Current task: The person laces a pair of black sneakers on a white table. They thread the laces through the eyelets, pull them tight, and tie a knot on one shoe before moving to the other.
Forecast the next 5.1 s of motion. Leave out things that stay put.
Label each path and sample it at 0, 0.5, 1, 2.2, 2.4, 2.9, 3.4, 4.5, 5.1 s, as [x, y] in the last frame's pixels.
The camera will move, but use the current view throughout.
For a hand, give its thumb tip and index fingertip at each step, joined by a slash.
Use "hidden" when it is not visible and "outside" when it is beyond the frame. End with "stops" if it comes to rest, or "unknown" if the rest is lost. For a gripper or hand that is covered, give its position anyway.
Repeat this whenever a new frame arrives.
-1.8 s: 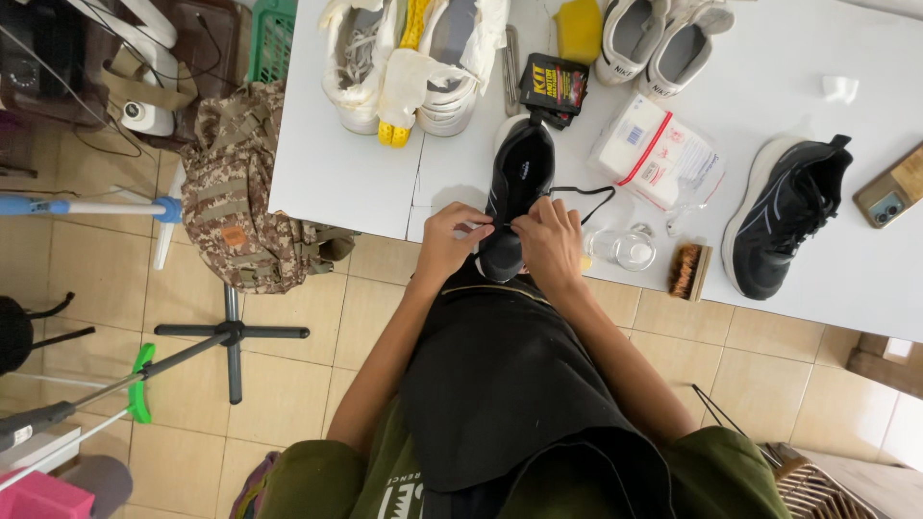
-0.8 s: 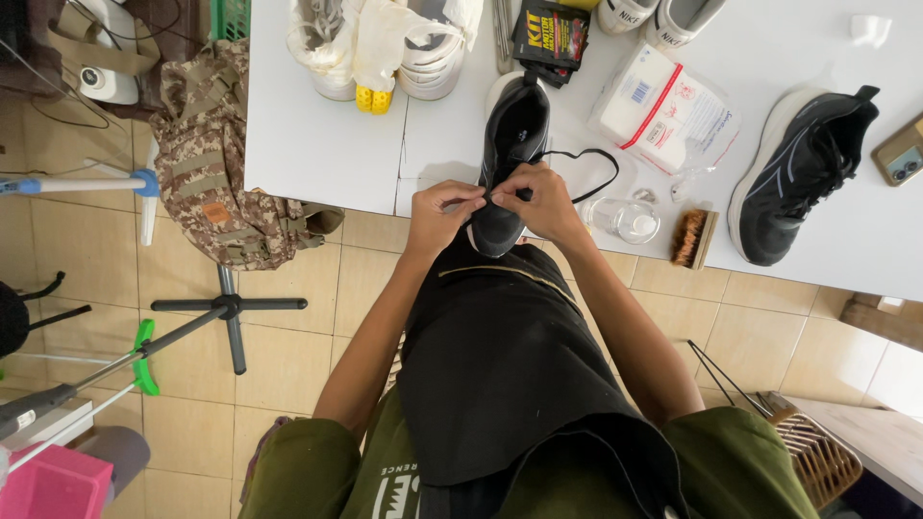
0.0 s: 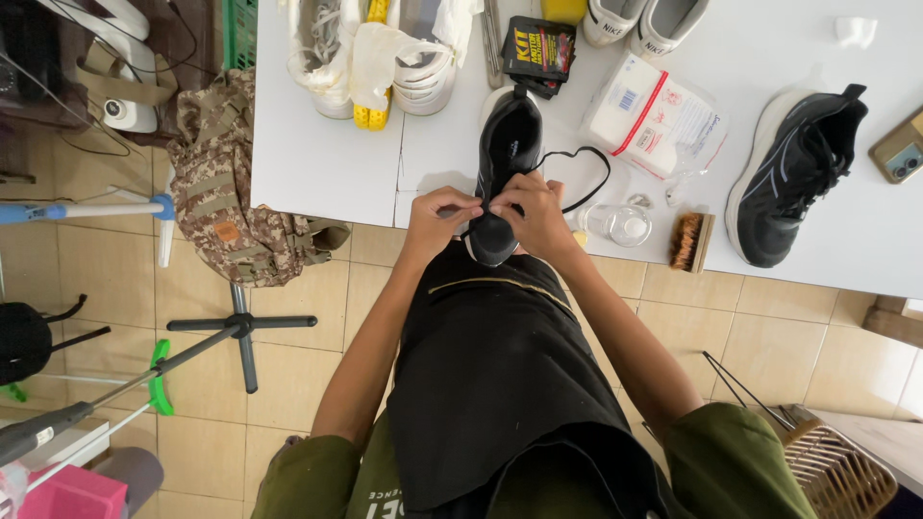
black shoelace: [573, 154] [564, 151] [571, 151] [448, 204] [446, 225] [480, 206] [465, 231] [466, 239] [494, 209]
left hand: [484, 209]/[482, 203] [482, 202]/[481, 201] [487, 212]/[486, 201] [414, 190]/[426, 206] [431, 233]/[418, 254] [472, 197]/[466, 214] [436, 234]/[413, 237] [449, 261]/[436, 279] [496, 212]/[488, 207]
right hand: [490, 209]/[492, 210] [483, 203]/[486, 205] [502, 212]/[509, 207] [504, 163]/[522, 188] [510, 174]/[526, 196] [507, 193]/[510, 187] [519, 182]/[518, 180] [519, 242]/[529, 200] [509, 206]/[507, 202]

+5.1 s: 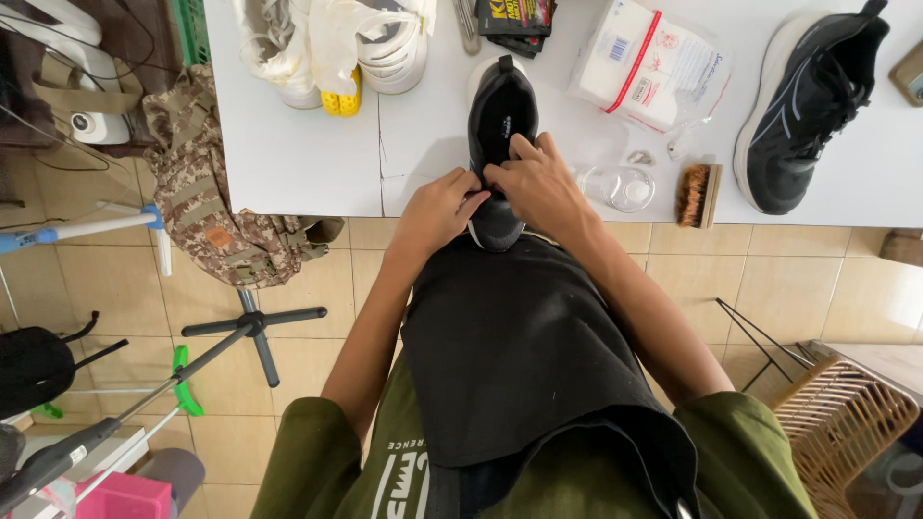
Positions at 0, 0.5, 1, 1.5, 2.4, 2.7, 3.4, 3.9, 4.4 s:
black sneaker with white sole: [499, 153] [497, 157] [496, 157] [498, 159] [505, 163] [515, 162] stops
black shoelace: [485, 193] [477, 199] [475, 204] [479, 209] [493, 218] [573, 237] [515, 210] [510, 196] [515, 191]
left hand: [486, 196]/[478, 192] [471, 193]/[471, 214] [467, 195]/[468, 214] [481, 206]/[475, 220] [476, 214]/[482, 172] [519, 238]/[517, 245] [520, 226]/[520, 208] [510, 188]/[495, 196] [519, 183]/[508, 190]
right hand: [500, 187]/[498, 184] [501, 198]/[482, 185] [487, 190]/[490, 190] [495, 206]/[509, 200] [522, 218]/[508, 224] [621, 232]/[617, 231] [524, 210]/[520, 205] [520, 162]/[528, 173] [536, 184]/[527, 155]

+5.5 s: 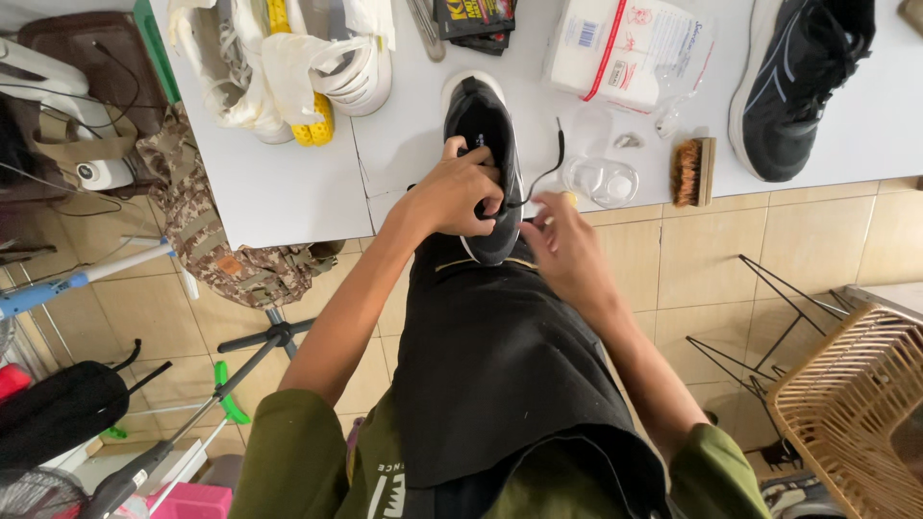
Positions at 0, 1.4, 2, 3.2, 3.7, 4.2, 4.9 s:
black sneaker with white sole: [486, 167] [456, 138] [464, 144] [475, 200] stops
black shoelace: [535, 185] [556, 114] [547, 117] [552, 405] outside outside outside
left hand: [491, 223]/[481, 218] [477, 188]/[469, 170] [485, 180]/[477, 157] [105, 466]/outside unknown
right hand: [517, 226]/[536, 202] [492, 170]/[505, 152] [509, 171]/[513, 156] [732, 284]/[638, 297] unknown

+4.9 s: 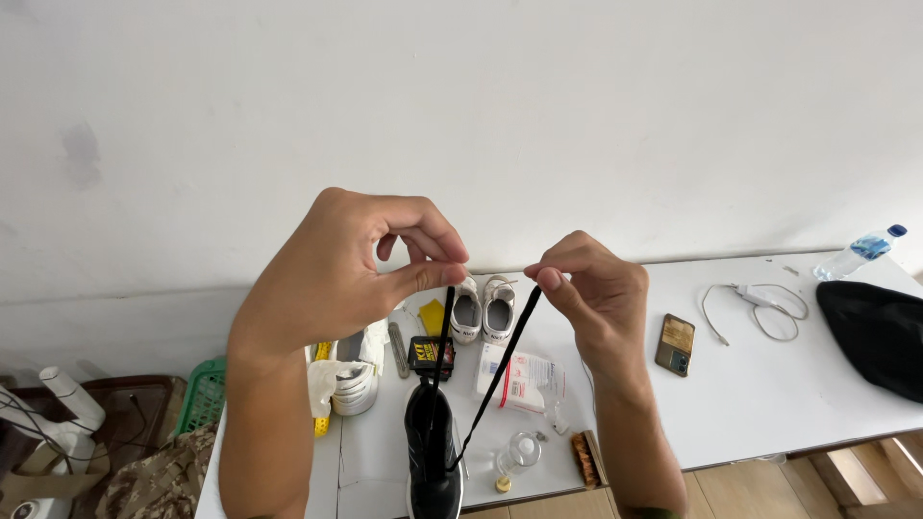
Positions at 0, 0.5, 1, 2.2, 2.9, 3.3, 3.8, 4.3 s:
black sneaker with white sole: [433, 454] [433, 454] [433, 454] [431, 455] [430, 454] [421, 427] stops
black shoelace: [496, 378] [494, 366] [458, 457] [468, 425] [471, 425] [450, 461] [473, 438] [499, 428]
left hand: [474, 277]/[459, 272] [483, 283]/[467, 271] [384, 489]/[391, 475] [434, 481]/[428, 475] [418, 483]/[415, 497] [470, 478]/[460, 443] [392, 491]/[388, 501] outside
right hand: [541, 269]/[532, 276] [536, 260]/[539, 270] [476, 422]/[469, 410] [448, 505]/[452, 480] [455, 484]/[461, 483] [472, 454]/[481, 466] [523, 392]/[525, 395] [542, 355]/[544, 352]

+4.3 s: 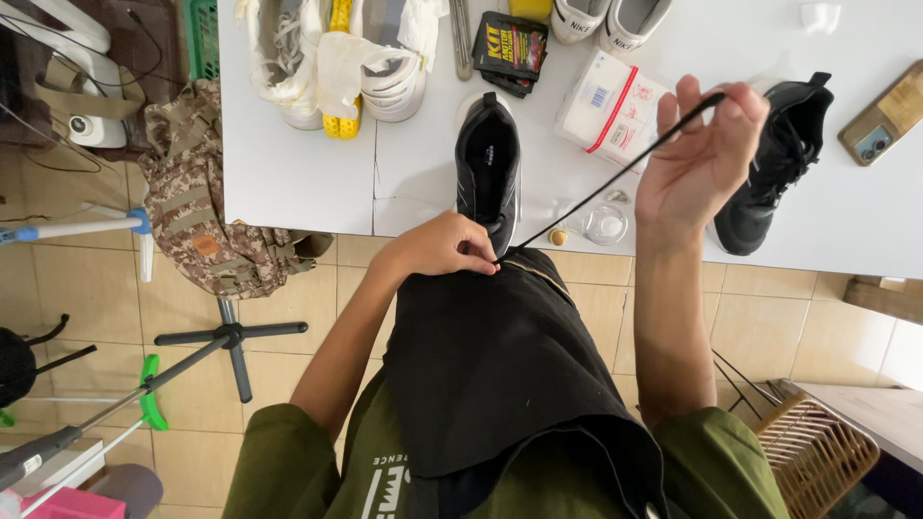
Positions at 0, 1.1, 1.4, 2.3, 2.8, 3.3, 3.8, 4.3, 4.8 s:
black sneaker with white sole: [487, 176] [487, 176] [483, 180] [455, 189] [459, 179] [458, 181] [467, 186] [468, 191] [484, 194]
black shoelace: [594, 192] [540, 178] [476, 210] [447, 222] [416, 210] [429, 204] [406, 230] [440, 221] [372, 233]
left hand: [496, 274]/[493, 273] [475, 214]/[462, 201] [480, 216]/[465, 204] [422, 215]/[424, 216] [389, 212]/[393, 215] [438, 214]/[428, 191] [361, 251]/[354, 259] [419, 218]/[407, 237] [453, 215]/[450, 225]
right hand: [731, 105]/[736, 99] [604, 113]/[603, 118] [484, 205]/[488, 207] [464, 233]/[481, 229] [466, 237]/[489, 232] [465, 240]/[488, 228] [496, 239]/[482, 225] [506, 222]/[495, 221] [512, 221]/[507, 221]

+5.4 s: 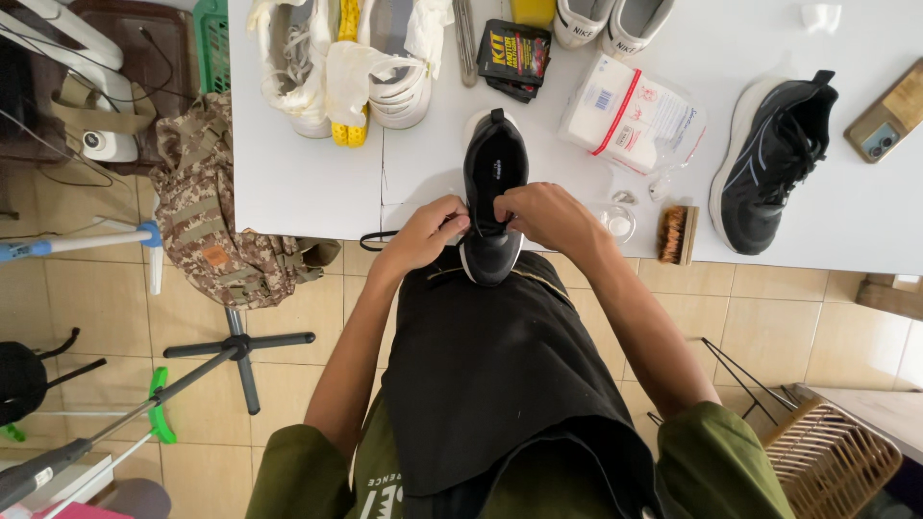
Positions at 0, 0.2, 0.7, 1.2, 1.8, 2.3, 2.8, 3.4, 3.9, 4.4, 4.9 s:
black shoelace: [382, 238] [383, 238] [472, 219] [471, 224] [483, 217] [504, 217] [380, 236] [377, 233] stops
left hand: [467, 214]/[463, 226] [475, 214]/[466, 222] [468, 217]/[465, 223] [457, 228]/[461, 192] [400, 223]/[394, 218] [521, 231]/[523, 215] [503, 211]/[489, 217] [507, 201]/[492, 215] [509, 214]/[496, 216] [505, 212]/[495, 212] [511, 205]/[504, 210]
right hand: [514, 226]/[507, 220] [502, 232]/[502, 222] [483, 210]/[487, 205] [489, 234]/[480, 234] [560, 212]/[561, 212] [523, 222]/[513, 213] [508, 180]/[511, 201] [516, 206]/[527, 175] [507, 228]/[519, 214] stops

